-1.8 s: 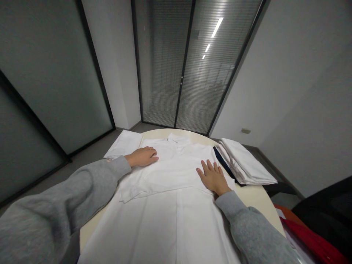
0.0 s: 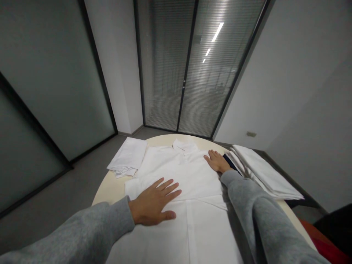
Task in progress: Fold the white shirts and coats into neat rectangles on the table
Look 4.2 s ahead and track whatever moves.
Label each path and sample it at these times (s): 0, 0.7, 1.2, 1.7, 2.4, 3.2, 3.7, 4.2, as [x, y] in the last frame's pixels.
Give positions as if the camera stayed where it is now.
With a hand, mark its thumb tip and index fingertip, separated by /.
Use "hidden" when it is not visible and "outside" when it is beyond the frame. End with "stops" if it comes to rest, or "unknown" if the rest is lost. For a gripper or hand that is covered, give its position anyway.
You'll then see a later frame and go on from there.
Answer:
white collared coat: [180, 205] [181, 212] [181, 212] [173, 199] [161, 193] [187, 208] stops
left hand: [175, 219]/[182, 193] [185, 172]/[185, 166] [172, 157]/[172, 154] [165, 137]/[165, 138] [142, 137]/[147, 133] [171, 154]/[171, 150] outside outside/[164, 254]
right hand: [205, 157]/[209, 152] [199, 155]/[200, 151] [199, 153]/[199, 152] [196, 140]/[197, 137] [188, 142]/[187, 141] [194, 156]/[196, 150] outside/[232, 245] outside

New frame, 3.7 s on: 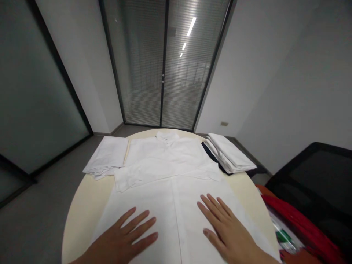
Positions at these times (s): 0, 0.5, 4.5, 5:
white collared coat: [172, 187] [172, 187] [165, 193] [165, 195]
left hand: outside/[160, 237] outside/[140, 220] [180, 140]/[179, 139] [180, 140]/[181, 139]
right hand: [206, 225]/[197, 201] [211, 239]/[204, 212] unknown

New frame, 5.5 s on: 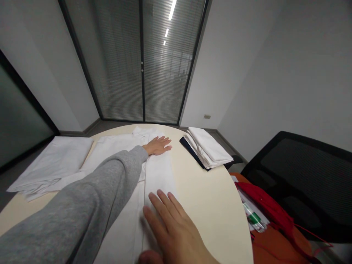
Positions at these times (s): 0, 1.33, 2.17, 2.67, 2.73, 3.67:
white collared coat: [146, 191] [146, 191] [134, 207] [118, 224] stops
left hand: [171, 148]/[172, 142] [166, 169]/[166, 156] [161, 160]/[163, 153] [156, 168]/[159, 156] [152, 171]/[156, 157] [151, 165]/[151, 154]
right hand: [140, 258]/[142, 209] outside/[123, 246] outside unknown

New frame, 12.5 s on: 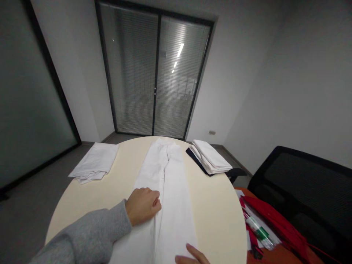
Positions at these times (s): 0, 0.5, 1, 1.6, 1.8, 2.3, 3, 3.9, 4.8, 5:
white collared coat: [162, 191] [163, 192] [162, 192] [165, 179] [165, 181] [163, 188] [163, 188] [158, 197] stops
left hand: [155, 202]/[153, 207] [164, 202]/[154, 208] [159, 180]/[153, 185] [167, 151]/[162, 151] [165, 147]/[163, 149] [170, 151]/[167, 153] [156, 175]/[159, 166] outside outside outside

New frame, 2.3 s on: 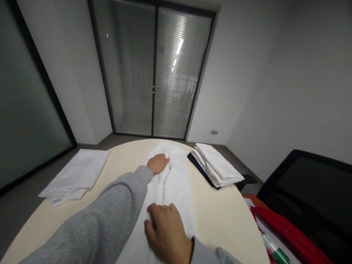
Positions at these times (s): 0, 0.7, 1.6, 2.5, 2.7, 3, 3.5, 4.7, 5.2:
white collared coat: [164, 197] [164, 197] [153, 219] [153, 218] [153, 218] [153, 218] [153, 218] [159, 186] [159, 189]
left hand: [168, 159]/[165, 160] [149, 192]/[154, 178] outside outside unknown
right hand: [149, 223]/[149, 216] [137, 241]/[137, 207] outside outside outside outside/[147, 236] [152, 198]/[156, 181] [170, 149]/[171, 150] unknown

